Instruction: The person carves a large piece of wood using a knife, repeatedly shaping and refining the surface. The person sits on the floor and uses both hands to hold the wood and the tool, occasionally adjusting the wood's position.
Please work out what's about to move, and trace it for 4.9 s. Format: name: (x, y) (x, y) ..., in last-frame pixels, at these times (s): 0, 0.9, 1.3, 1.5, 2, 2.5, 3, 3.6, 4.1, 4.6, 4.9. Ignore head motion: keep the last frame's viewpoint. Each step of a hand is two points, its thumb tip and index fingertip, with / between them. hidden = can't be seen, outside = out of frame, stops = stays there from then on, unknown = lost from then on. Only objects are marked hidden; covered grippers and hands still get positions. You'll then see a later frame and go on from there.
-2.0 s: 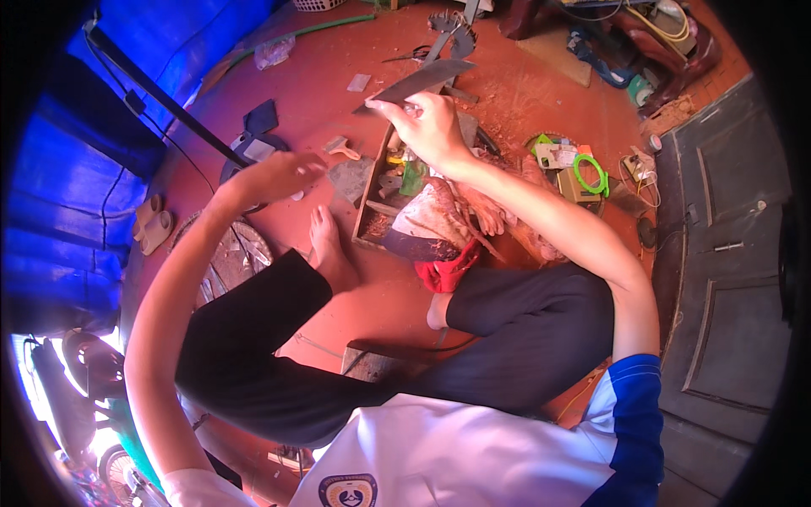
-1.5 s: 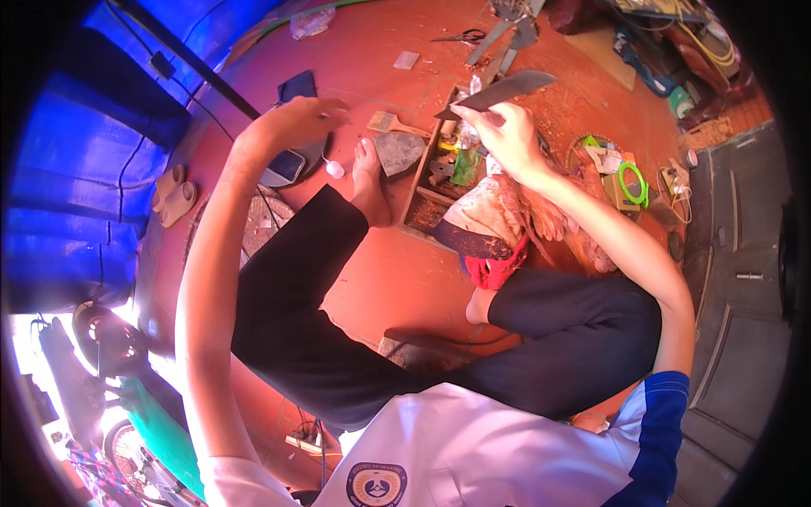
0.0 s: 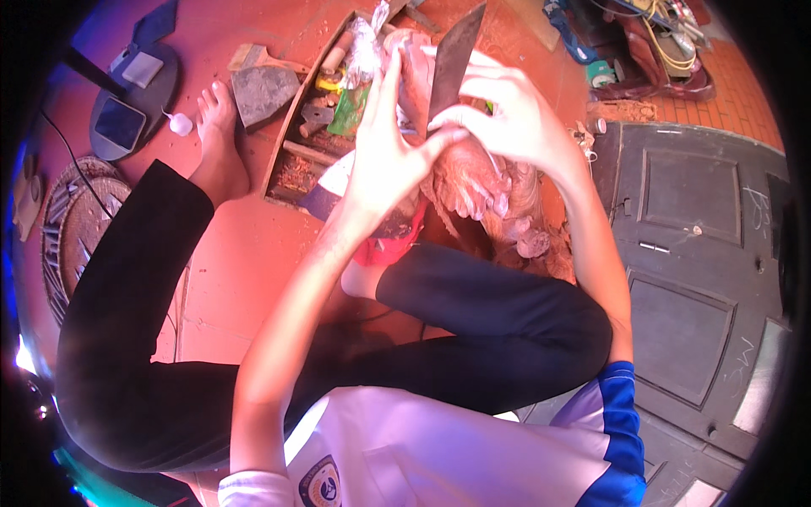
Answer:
flat steel carving knife: (452, 61) (411, 85) hidden hidden hidden hidden (454, 80) hidden hidden hidden hidden
left hand: (461, 143)/(404, 56) (436, 102)/(404, 60) (434, 101)/(416, 55) (443, 99)/(423, 38) (439, 104)/(409, 33) (436, 101)/(383, 26) (445, 118)/(412, 28) (446, 107)/(423, 34) (451, 114)/(426, 47) (439, 99)/(401, 23) (439, 90)/(400, 29)
right hand: (453, 112)/(442, 106) (447, 98)/(428, 87) (446, 95)/(428, 79) (441, 93)/(427, 84) (442, 96)/(436, 88) (439, 89)/(432, 85) (449, 107)/(445, 105) (450, 93)/(438, 89) (450, 99)/(438, 91) (444, 85)/(434, 75) (445, 78)/(436, 70)

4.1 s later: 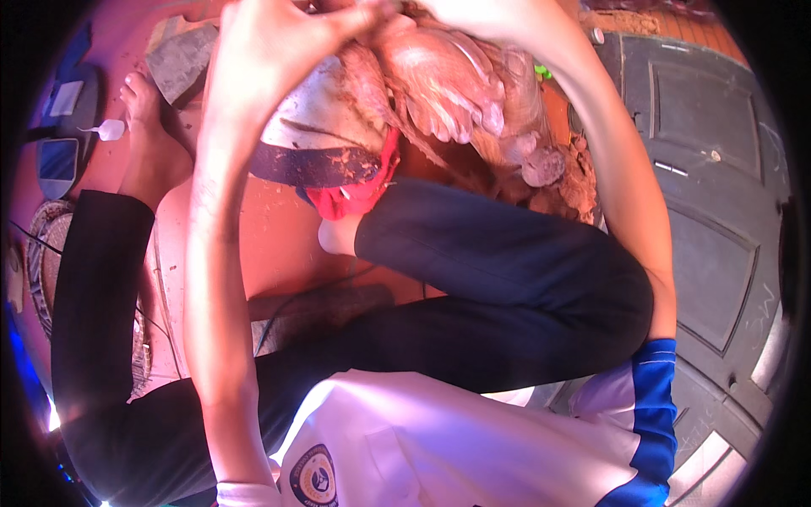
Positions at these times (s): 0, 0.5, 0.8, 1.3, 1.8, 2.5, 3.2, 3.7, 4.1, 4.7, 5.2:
left hand: (400, 10)/outside outside outside outside outside (355, 8)/outside outside outside outside outside outside

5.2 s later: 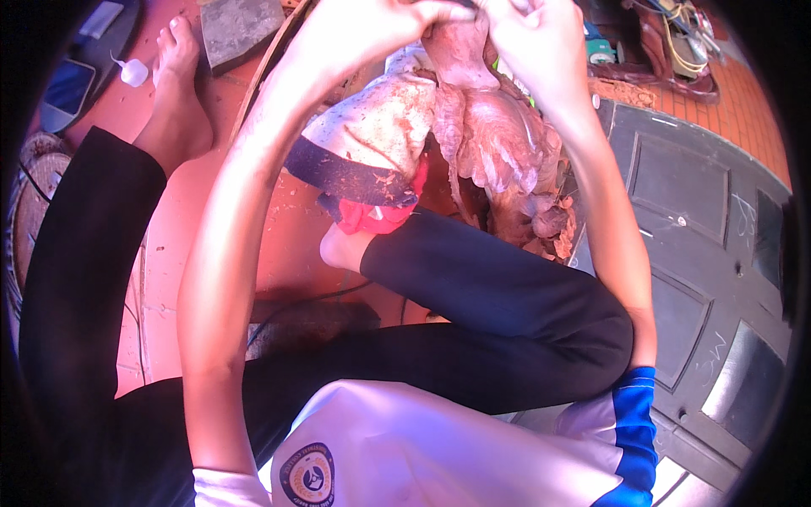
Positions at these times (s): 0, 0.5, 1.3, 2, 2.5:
left hand: (466, 21)/outside (480, 24)/outside outside (477, 13)/outside (471, 10)/outside

